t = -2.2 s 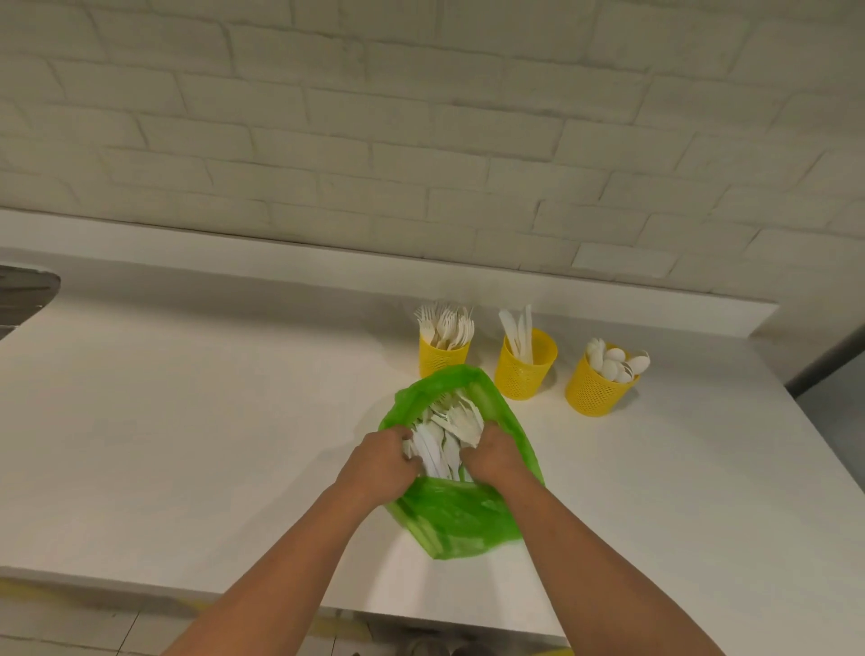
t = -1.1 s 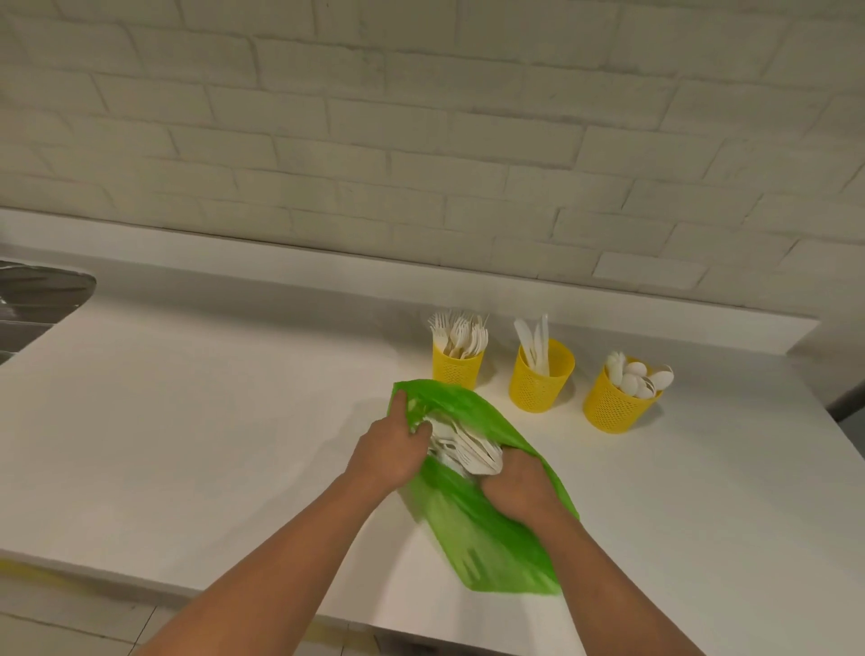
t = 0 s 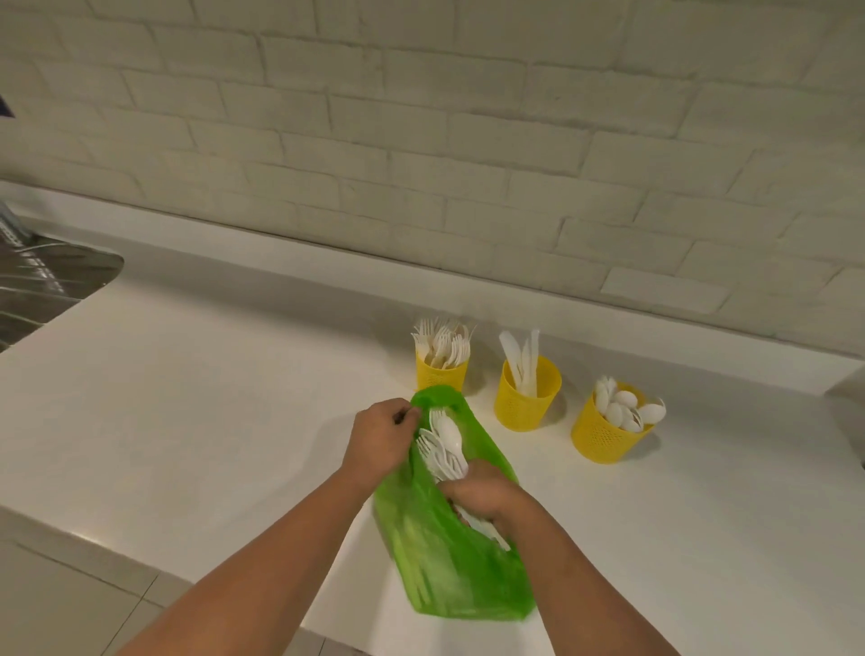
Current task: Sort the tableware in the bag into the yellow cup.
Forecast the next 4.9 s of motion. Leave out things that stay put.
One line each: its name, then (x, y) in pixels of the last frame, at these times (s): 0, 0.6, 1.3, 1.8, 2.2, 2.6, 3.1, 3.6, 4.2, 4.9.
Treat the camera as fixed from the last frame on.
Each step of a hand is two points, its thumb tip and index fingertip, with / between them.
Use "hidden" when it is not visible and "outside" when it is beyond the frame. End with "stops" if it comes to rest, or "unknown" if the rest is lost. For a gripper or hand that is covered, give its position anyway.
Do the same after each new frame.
green plastic bag: (446, 521) (471, 503) (461, 514) stops
bunch of white plastic cutlery, mostly forks: (454, 471) (457, 488) (510, 441) (553, 386) (575, 369) (572, 376) (600, 389) (611, 381) (626, 370) (612, 320)
bunch of white plastic knives: hidden hidden hidden hidden hidden (528, 404) (552, 402) (554, 385) (535, 369) (548, 370)
white plastic spoon: hidden hidden hidden hidden (633, 362) (615, 352) (646, 370) (654, 371) (670, 361) (644, 297)
left hand: (413, 409)/(413, 429) (406, 384)/(397, 413) (451, 340)/(472, 344) (461, 355)/(491, 380) (491, 393)/(513, 402) (542, 393)/(543, 418) (559, 407)/(560, 420) (563, 394)/(553, 410) (539, 374)/(545, 399) (578, 389)/(573, 383)
right hand: (441, 496)/(444, 501) (463, 519)/(458, 512) (480, 454)/(487, 459) (516, 386)/(524, 382) (534, 360)/(536, 374) (535, 359)/(536, 354) (576, 368)/(568, 361) (589, 369)/(593, 375) (608, 355)/(600, 358) (575, 305)/(580, 334)

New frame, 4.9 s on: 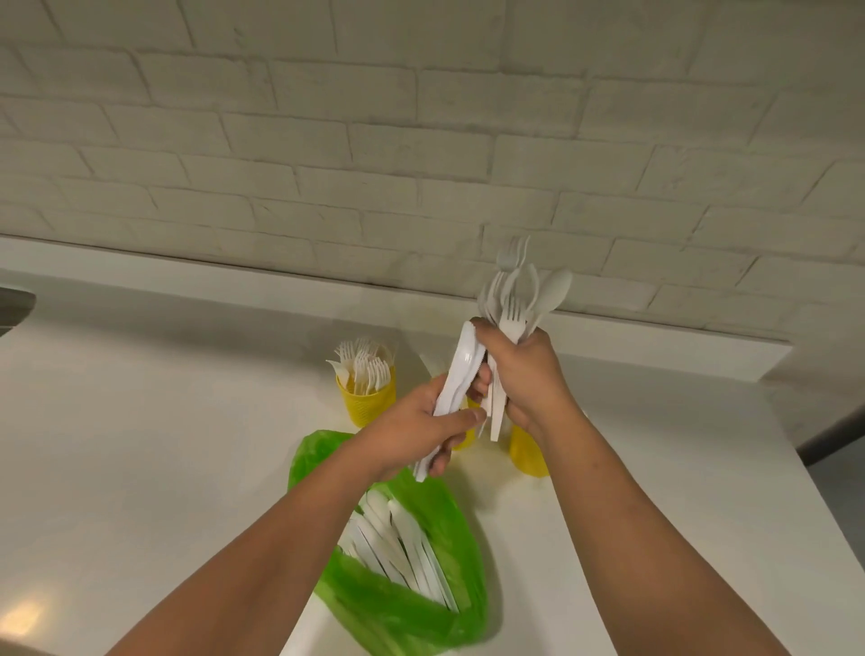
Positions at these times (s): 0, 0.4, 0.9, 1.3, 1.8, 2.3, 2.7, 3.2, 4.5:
bunch of white plastic cutlery, mostly forks: (511, 338) (533, 345) (546, 370) (526, 374) (523, 375) (534, 374) (534, 375) (521, 374) (456, 454)
bunch of white plastic knives: (451, 395) (446, 365) (443, 335) (459, 340) (471, 332) (479, 317) (481, 352) (477, 364) (446, 400)
white plastic spoon: (541, 311) (570, 315) (579, 352) (555, 359) (554, 362) (565, 362) (563, 363) (552, 367) (474, 422)
left hand: (483, 413)/(478, 407) (465, 378)/(453, 407) (459, 331)/(459, 345) (473, 346)/(473, 353) (488, 340)/(494, 338) (489, 315)/(497, 324) (494, 360)/(488, 374) (492, 365)/(484, 352) (487, 444)/(481, 460)
right hand: (474, 324)/(479, 356) (503, 316)/(499, 331) (517, 354)/(514, 364) (497, 361)/(495, 372) (496, 362)/(495, 375) (507, 361)/(507, 380) (506, 359)/(504, 386) (494, 366)/(492, 379) (443, 476)/(428, 483)

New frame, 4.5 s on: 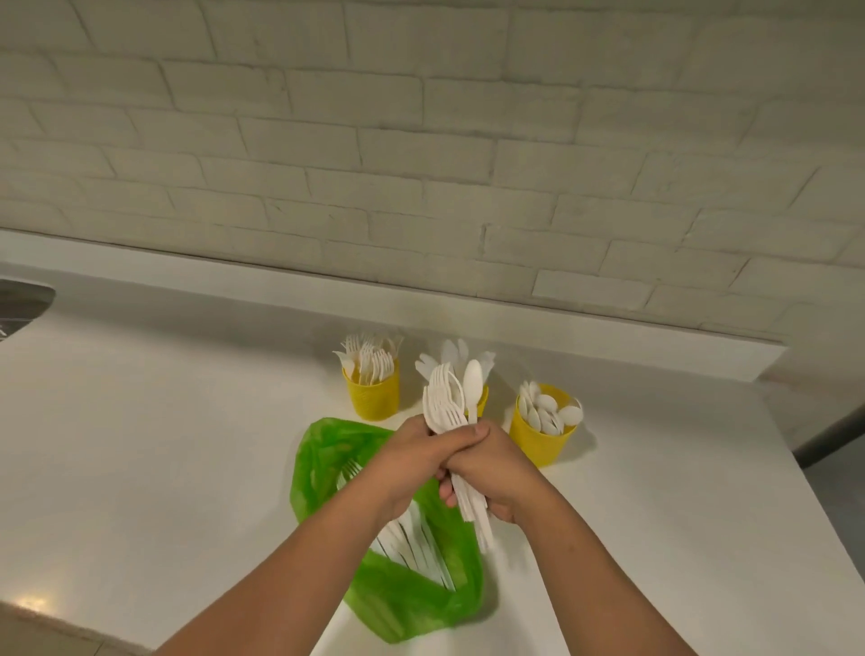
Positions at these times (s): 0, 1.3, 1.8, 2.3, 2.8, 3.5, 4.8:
bunch of white plastic cutlery, mostly forks: (456, 436) (410, 415) (401, 407) (399, 416) (385, 420) (406, 401) (462, 399)
white plastic spoon: (473, 406) (474, 414) (471, 390) (453, 399) (485, 374) (502, 328) (548, 387)
white plastic knife: hidden (449, 481) (434, 469) (429, 481) (455, 432) (462, 379) hidden
left hand: (485, 426)/(479, 443) (430, 397)/(454, 411) (419, 383)/(431, 390) (417, 399)/(431, 394) (400, 401)/(415, 402) (434, 394)/(436, 394) (471, 395)/(487, 402)
right hand: (442, 457)/(428, 461) (452, 429)/(422, 432) (445, 426)/(439, 435) (423, 437)/(434, 436) (453, 404)/(458, 409) (488, 343)/(480, 340) (476, 371)/(462, 371)

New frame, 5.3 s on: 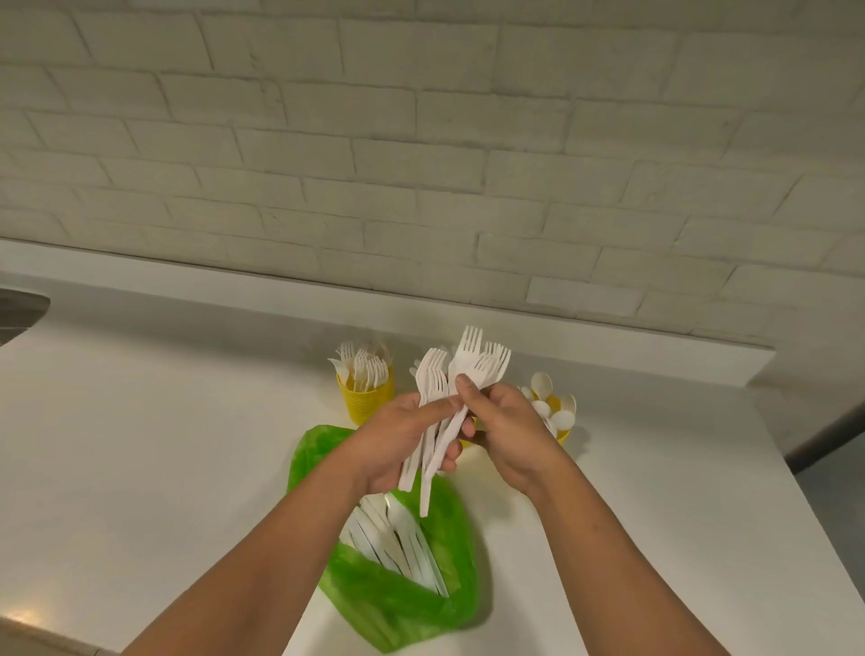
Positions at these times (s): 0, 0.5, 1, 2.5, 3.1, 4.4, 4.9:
bunch of white plastic cutlery, mostly forks: (446, 413) (439, 416) (430, 397) (368, 360) (385, 343) (359, 368) (354, 378)
left hand: (465, 400)/(471, 421) (436, 385)/(471, 431) (411, 379)/(430, 428) (337, 349)/(347, 371) (324, 357)/(329, 361) (344, 353)/(348, 332) (339, 351)/(353, 337)
right hand: (455, 378)/(442, 404) (430, 383)/(423, 380) (416, 353)/(440, 314) (328, 345)/(349, 340) (371, 327)/(391, 321) (349, 363)/(371, 336) (355, 369)/(361, 341)

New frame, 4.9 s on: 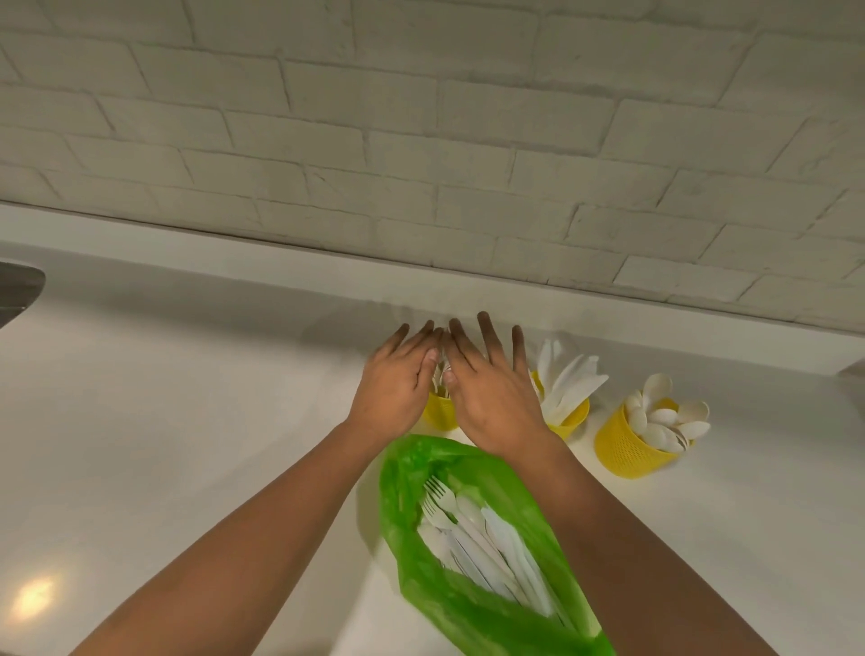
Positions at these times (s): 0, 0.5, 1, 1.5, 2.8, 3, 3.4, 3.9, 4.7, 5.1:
green plastic bag: (487, 546) (490, 556) (487, 557) (489, 541) (491, 558) (494, 562) (498, 566) (481, 551) (474, 581) (471, 571)
bunch of mixed white plastic cutlery: (484, 548) (484, 548) (464, 541) (458, 520) (458, 528) (461, 527) (473, 523) (465, 512) (492, 514) (557, 411)
left hand: (430, 350)/(438, 330) (423, 525)/(455, 501) (404, 572)/(430, 511) (402, 577)/(435, 521) (426, 556)/(445, 502) (429, 549)/(442, 495) (440, 520)/(433, 487) (413, 474)/(417, 449) (457, 457)/(472, 452) (455, 429)/(493, 452)
right hand: (450, 372)/(450, 335) (494, 523)/(512, 542) (449, 606)/(497, 543) (460, 589)/(486, 530) (469, 584)/(489, 528) (465, 585)/(473, 571) (467, 566)/(478, 534) (469, 567)/(469, 540) (460, 546)/(465, 536) (518, 410)/(533, 407)

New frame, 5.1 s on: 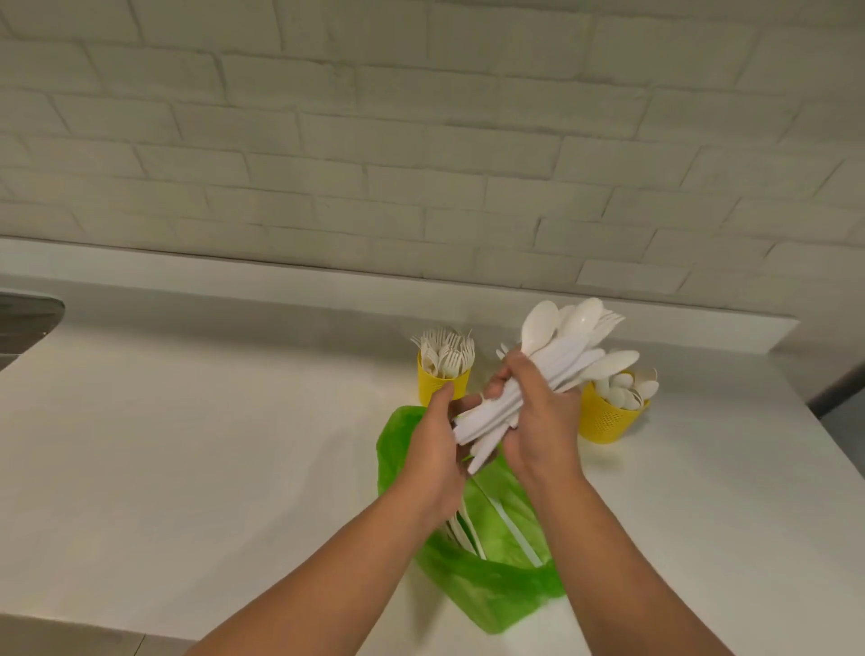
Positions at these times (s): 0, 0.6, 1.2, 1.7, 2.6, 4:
bunch of mixed white plastic cutlery: (535, 379) (557, 392) (580, 413) (602, 403) (615, 396) (590, 392)
small bunch of white plastic knives: hidden hidden (558, 416) (573, 409) (560, 404) (528, 328)
left hand: (454, 385)/(486, 402) (511, 384)/(512, 372) (570, 411)/(557, 429) (579, 402)/(592, 414) (560, 384)/(581, 388) (552, 342)/(556, 350)
right hand: (503, 359)/(513, 355) (527, 359)/(515, 373) (587, 398)/(556, 407) (599, 405)/(585, 387) (593, 397)/(587, 386) (571, 421)/(577, 416)

